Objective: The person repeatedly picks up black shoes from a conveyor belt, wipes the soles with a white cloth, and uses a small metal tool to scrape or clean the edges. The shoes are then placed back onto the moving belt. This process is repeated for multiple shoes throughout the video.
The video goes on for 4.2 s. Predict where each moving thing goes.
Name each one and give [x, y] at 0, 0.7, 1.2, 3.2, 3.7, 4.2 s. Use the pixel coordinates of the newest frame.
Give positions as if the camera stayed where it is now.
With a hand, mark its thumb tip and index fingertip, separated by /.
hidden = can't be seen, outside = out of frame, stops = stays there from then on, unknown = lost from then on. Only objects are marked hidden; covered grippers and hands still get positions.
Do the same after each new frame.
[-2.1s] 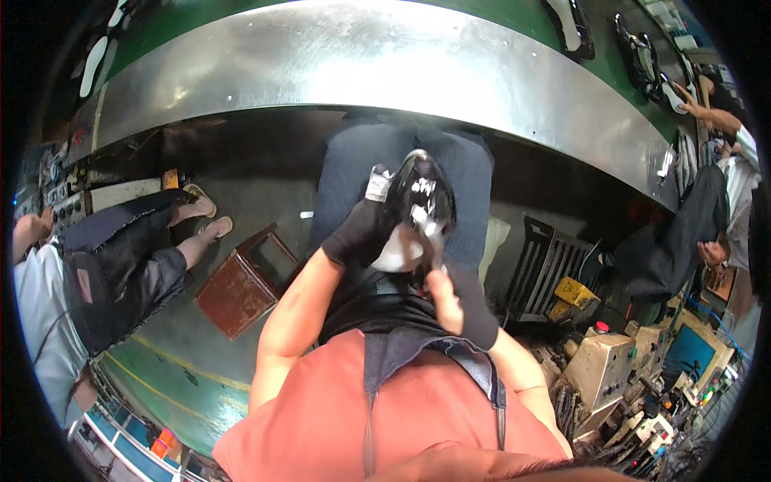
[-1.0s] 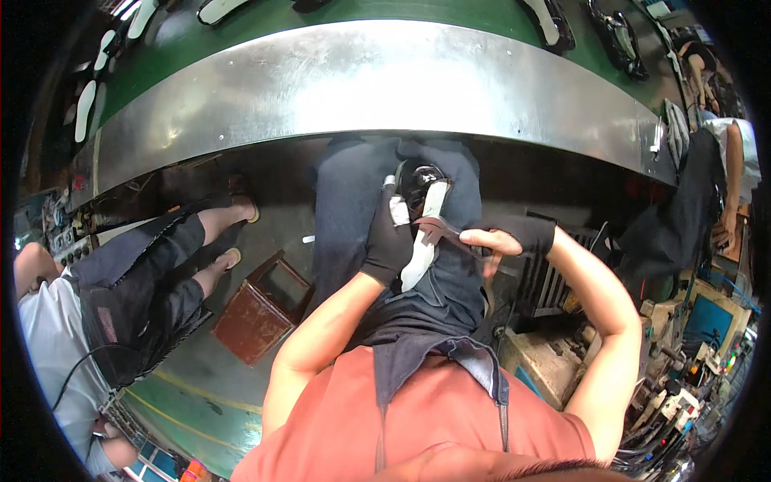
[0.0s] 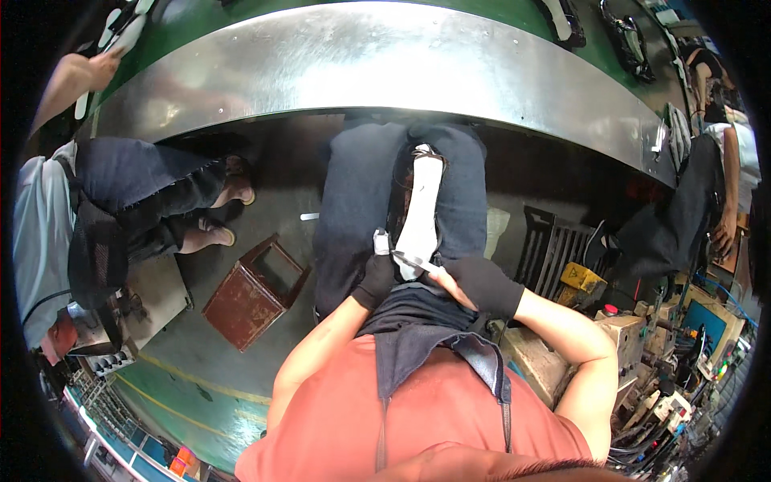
black patent shoe with white sole: [419, 212] [415, 214] [425, 214] [415, 183] [421, 190] [435, 198]
metal lasting pliers: [420, 264] [428, 263] [415, 280] [369, 333] [406, 267] [453, 222]
left hand: [387, 233]/[411, 233] [399, 264]/[411, 252] [418, 279]/[404, 236] [404, 205]/[391, 179] [351, 186]/[411, 180] [403, 194]/[410, 187]
right hand: [434, 279]/[444, 278] [446, 283]/[461, 281] [437, 289]/[453, 278] [397, 342]/[418, 326] [423, 287]/[444, 272] [470, 240]/[479, 243]

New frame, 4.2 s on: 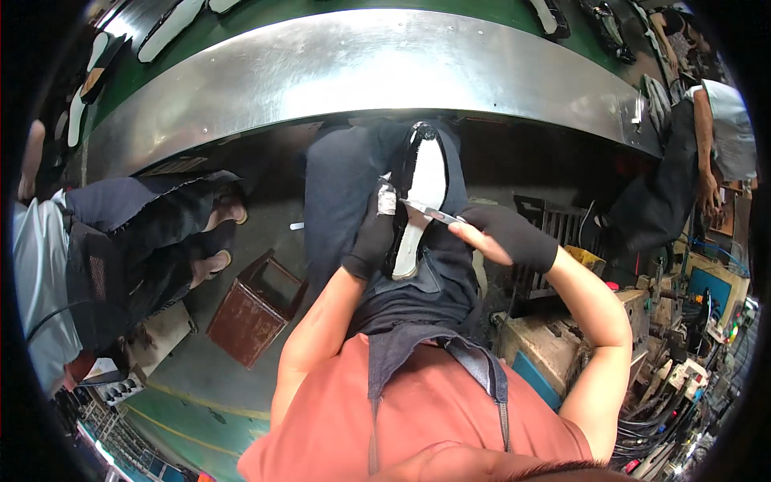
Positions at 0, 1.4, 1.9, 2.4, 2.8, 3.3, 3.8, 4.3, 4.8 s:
black patent shoe with white sole: [419, 195] [415, 192] [419, 198] [408, 193] outside stops
metal lasting pliers: [436, 214] [389, 257] [422, 236] [463, 218] [457, 216] [449, 217] [459, 209] [434, 236] [424, 218]
black patent shoe with white sole: hidden hidden hidden outside outside outside [321, 156] [390, 198] [396, 209]
left hand: [386, 194]/[393, 187] [379, 209]/[379, 179] [415, 198]/[400, 173] [423, 206]/[393, 154] [478, 85]/[481, 59] outside [287, 139]/[282, 98] [356, 121]/[402, 144] [369, 138]/[410, 153]
right hand: [454, 230]/[465, 233] [415, 264]/[434, 249] [447, 267]/[465, 259] [464, 233]/[450, 253] [462, 226]/[448, 221] [456, 228]/[441, 253] [465, 222]/[445, 238] [447, 261]/[437, 280] [441, 208]/[414, 223]

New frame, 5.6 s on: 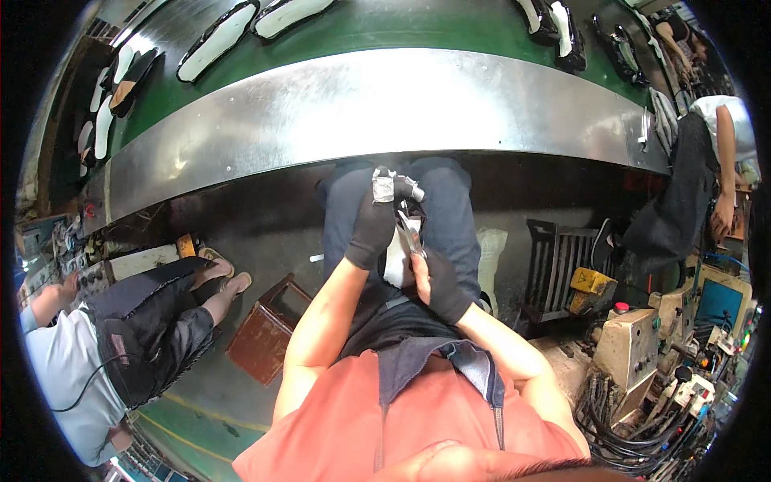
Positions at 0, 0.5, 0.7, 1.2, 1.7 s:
metal lasting pliers: [408, 237] [408, 243] [416, 321] [424, 277] [432, 230]
black patent shoe with white sole: [399, 243] [400, 245] [398, 280] [416, 307] [408, 245]
left hand: [384, 178]/[417, 197] [377, 187]/[414, 202] [354, 254]/[389, 225] [379, 282]/[403, 259] [404, 227]/[388, 207]
right hand: [416, 255]/[411, 264] [411, 265]/[409, 275] [411, 315]/[414, 311] [446, 357]/[446, 336] [435, 219]/[432, 247]

